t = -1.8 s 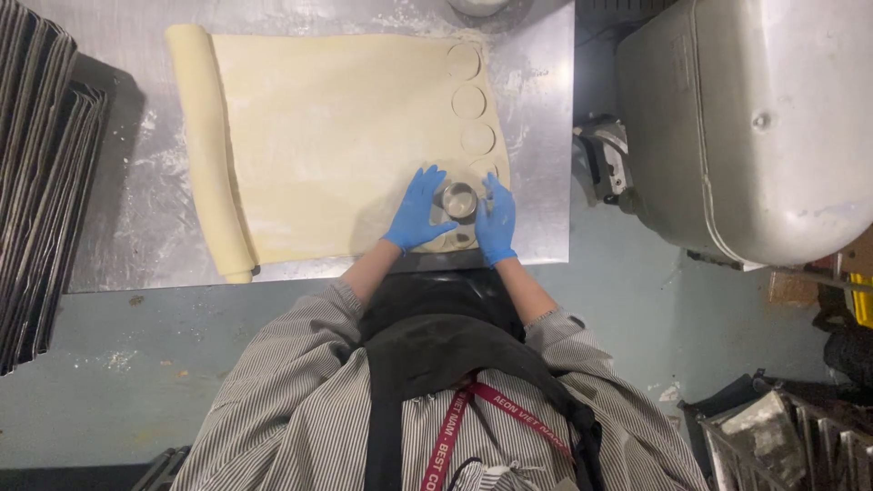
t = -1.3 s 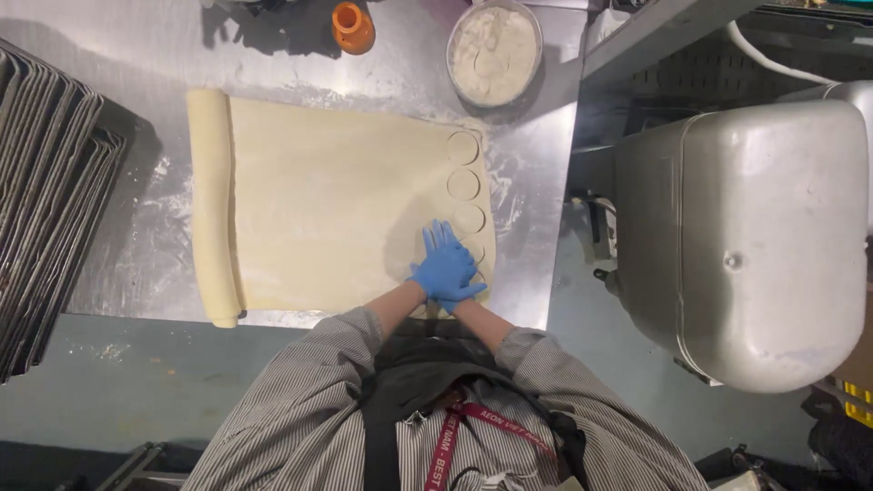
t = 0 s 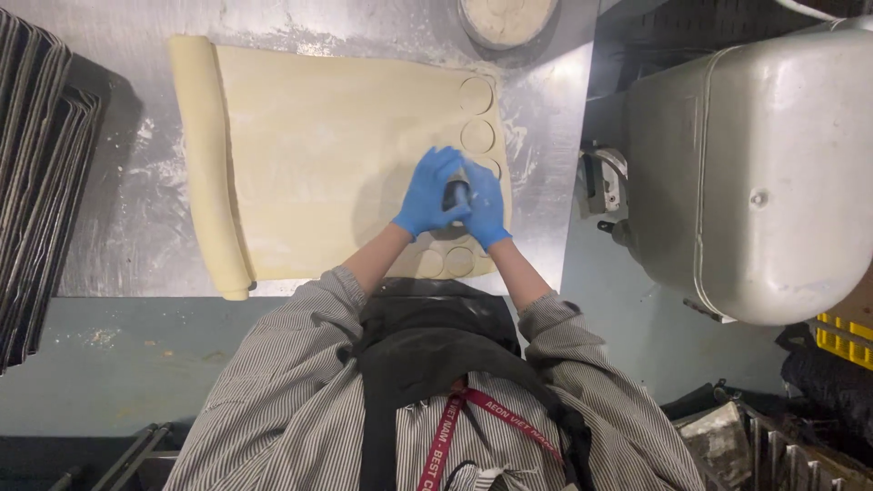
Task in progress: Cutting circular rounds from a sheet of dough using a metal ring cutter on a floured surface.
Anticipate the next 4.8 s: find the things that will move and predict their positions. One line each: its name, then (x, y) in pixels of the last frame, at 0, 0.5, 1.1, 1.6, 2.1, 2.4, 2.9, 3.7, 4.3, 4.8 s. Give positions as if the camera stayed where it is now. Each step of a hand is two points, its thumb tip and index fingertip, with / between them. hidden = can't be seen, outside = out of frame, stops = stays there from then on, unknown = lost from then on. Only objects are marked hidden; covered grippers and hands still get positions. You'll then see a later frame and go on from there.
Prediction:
metal ring cutter: (456, 195) (462, 186) (469, 175) (459, 166) (459, 153) (459, 144) (459, 130) (474, 119) (483, 111) (451, 75)
left hand: (470, 208)/(457, 160) (499, 209)/(478, 197) (440, 179)/(423, 137) (464, 179)/(446, 130) (506, 194)/(482, 185) (500, 193)/(484, 185) (455, 157)/(441, 113) (499, 138)/(477, 127) (436, 102)/(421, 65) (449, 99)/(429, 57)
right hand: (470, 187)/(477, 155) (430, 173)/(440, 138) (458, 181)/(495, 154) (477, 168)/(486, 131) (423, 175)/(436, 129) (435, 177)/(445, 140) (452, 151)/(487, 104) (419, 123)/(429, 81) (461, 104)/(488, 80) (468, 105)/(481, 57)

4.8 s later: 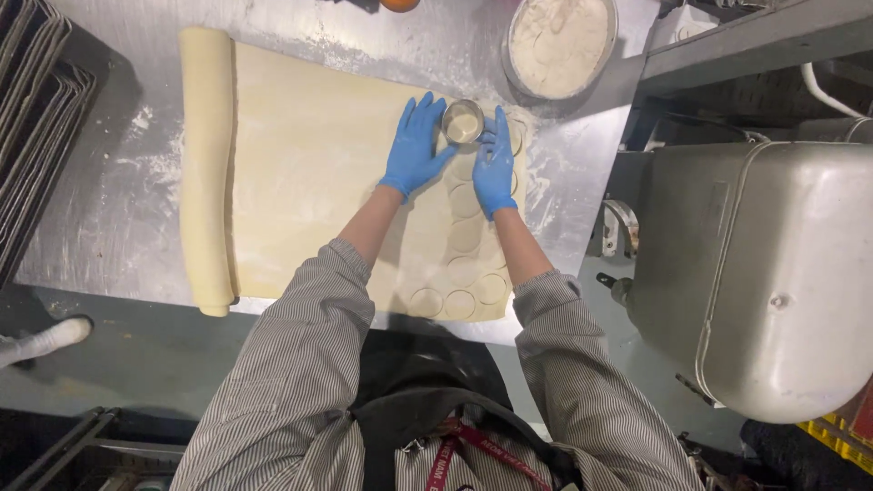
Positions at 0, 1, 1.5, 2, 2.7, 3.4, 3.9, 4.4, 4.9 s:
metal ring cutter: (462, 123) (463, 122) (463, 121) (434, 122) (437, 133) (439, 144) (444, 159) (449, 174) (453, 188)
left hand: (456, 147)/(442, 101) (504, 141)/(483, 136) (434, 134)/(404, 84) (443, 124)/(416, 65) (470, 112)/(456, 109) (437, 166)/(421, 123) (478, 168)/(457, 158) (474, 156)/(465, 149) (442, 212)/(432, 171)
right hand: (475, 155)/(496, 110) (418, 124)/(447, 80) (448, 122)/(487, 93) (447, 124)/(455, 86) (399, 115)/(422, 79) (444, 165)/(463, 123) (394, 144)/(420, 93) (411, 145)/(430, 101) (439, 208)/(474, 165)

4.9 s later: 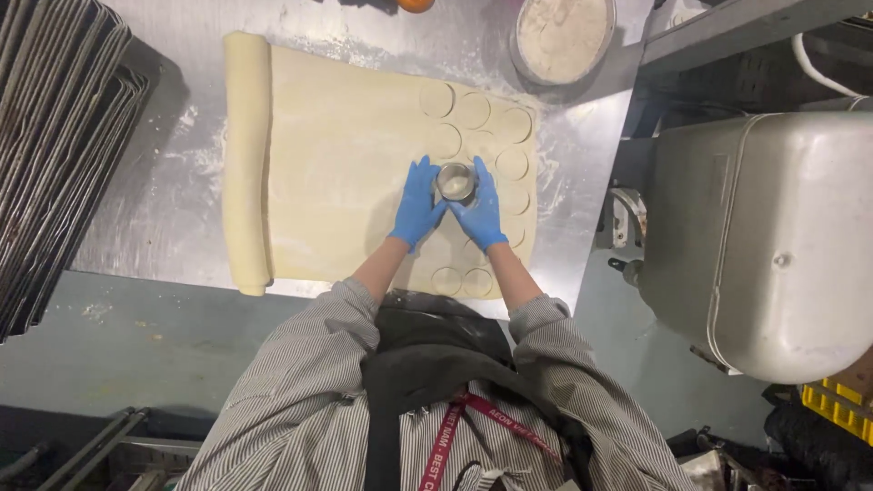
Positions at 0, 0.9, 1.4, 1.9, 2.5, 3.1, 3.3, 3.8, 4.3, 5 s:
metal ring cutter: (457, 181) (460, 179) (462, 178) (451, 210) hidden hidden hidden (447, 257) (438, 253) hidden
left hand: (448, 205)/(437, 166) (482, 220)/(461, 203) (458, 191)/(456, 164) (445, 226)/(438, 192) (485, 225)/(461, 210) (489, 249)/(467, 239) (474, 245)/(466, 235) (434, 270)/(419, 222) (434, 270)/(427, 236) (483, 274)/(466, 254)
right hand: (445, 200)/(476, 158) (403, 195)/(424, 151) (450, 186)/(472, 165) (458, 227)/(478, 193) (410, 200)/(426, 161) (412, 221)/(433, 181) (425, 216)/(437, 189) (436, 263)/(479, 240) (453, 270)/(474, 241) (408, 236)/(429, 193)

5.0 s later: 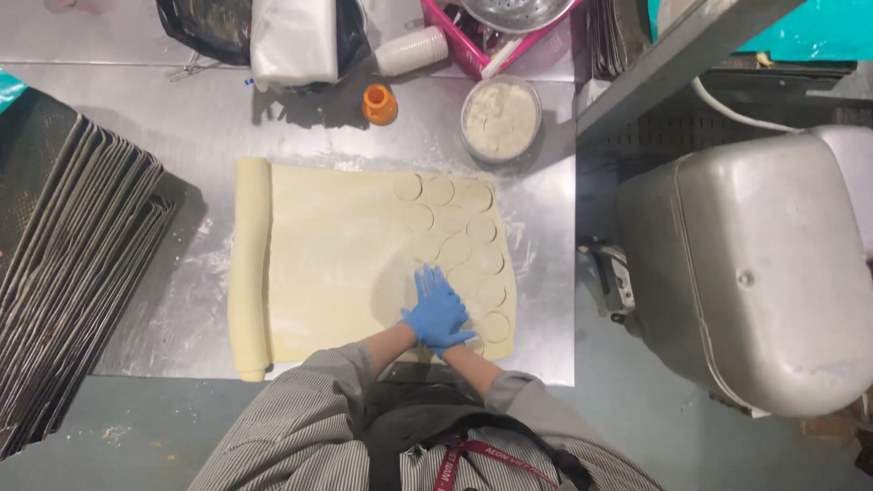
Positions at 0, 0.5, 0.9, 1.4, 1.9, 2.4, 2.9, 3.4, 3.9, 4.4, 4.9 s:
metal ring cutter: hidden hidden (391, 216) (374, 195) (387, 189) (398, 185) (362, 179) (353, 178) (344, 178) (334, 177) (322, 185)
left hand: (470, 336)/(454, 320) (459, 329)/(460, 314) (380, 232)/(354, 193) (385, 209)/(364, 175) (428, 201)/(415, 197) (392, 195)/(389, 181) (366, 196)/(348, 165) (400, 183)/(392, 177) (388, 185)/(381, 185) (336, 199)/(307, 166) (336, 196)/(311, 173)
right hand: (403, 311)/(416, 270) (436, 323)/(442, 297) (379, 227)/(414, 194) (399, 201)/(400, 171) (369, 191)/(384, 154) (391, 189)/(404, 169) (364, 195)/(383, 159) (340, 185)/(351, 146) (344, 191)/(353, 156) (318, 189)/(337, 151) (339, 203)/(342, 165)

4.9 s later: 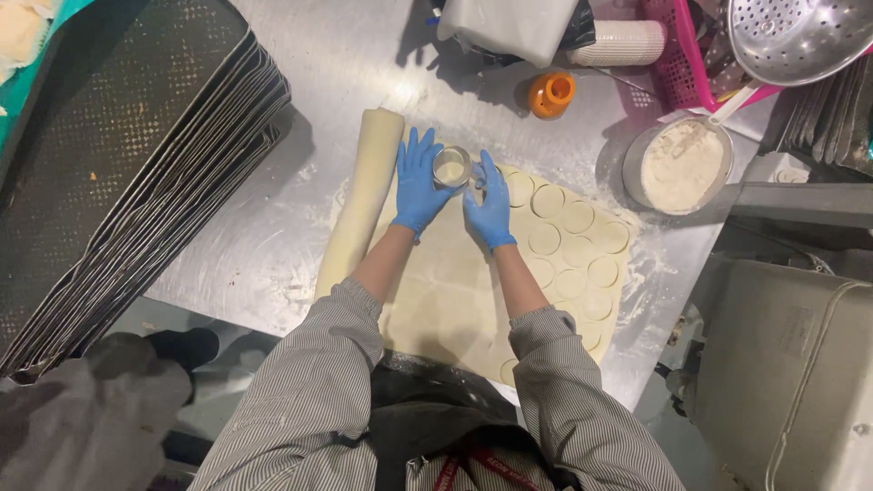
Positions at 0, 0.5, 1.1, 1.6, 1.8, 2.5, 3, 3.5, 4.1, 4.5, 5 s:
metal ring cutter: (452, 166) hidden hidden (538, 227) (537, 226) (538, 230) (538, 233) (492, 223) (479, 217) (470, 214) (458, 209)
left hand: (463, 184)/(444, 148) (498, 172)/(492, 136) (485, 164)/(477, 154) (521, 244)/(527, 207) (530, 246)/(528, 203) (581, 255)/(558, 244) (530, 240)/(538, 213) (490, 242)/(477, 202) (529, 244)/(506, 231) (505, 236)/(496, 223) (458, 228)/(444, 188)
right hand: (464, 194)/(484, 152) (454, 156)/(468, 122) (434, 152)/(456, 123) (522, 246)/(575, 221) (537, 250)/(574, 219) (518, 204)/(553, 172) (519, 223)/(545, 204) (492, 243)/(520, 207) (447, 212)/(475, 181) (462, 211)/(493, 181) (449, 231)/(483, 187)

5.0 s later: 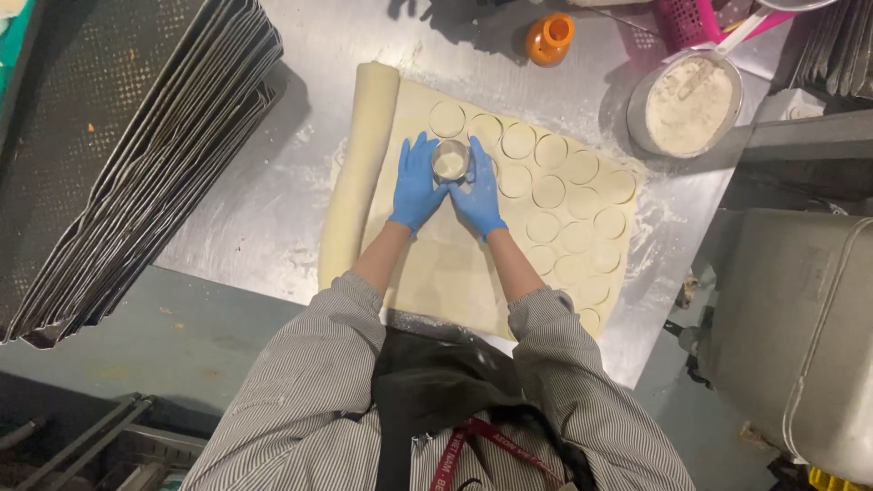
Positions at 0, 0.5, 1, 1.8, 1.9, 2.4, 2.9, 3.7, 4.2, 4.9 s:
metal ring cutter: (452, 161) hidden hidden (529, 244) (529, 244) hidden hidden (508, 250) (496, 243) (478, 233)
left hand: (453, 182)/(437, 140) (495, 176)/(479, 167) (493, 177)/(479, 174) (524, 259)/(516, 224) (530, 263)/(519, 223) (581, 278)/(558, 257) (564, 278)/(561, 260) (524, 262)/(502, 199) (553, 266)/(532, 250) (468, 247)/(441, 202)
right hand: (443, 184)/(476, 136) (412, 157)/(437, 119) (423, 163)/(450, 124) (540, 261)/(569, 224) (546, 262)/(569, 224) (500, 231)/(530, 193) (517, 243)/(538, 218) (520, 238)/(535, 209) (472, 223)/(504, 182) (475, 240)/(517, 207)

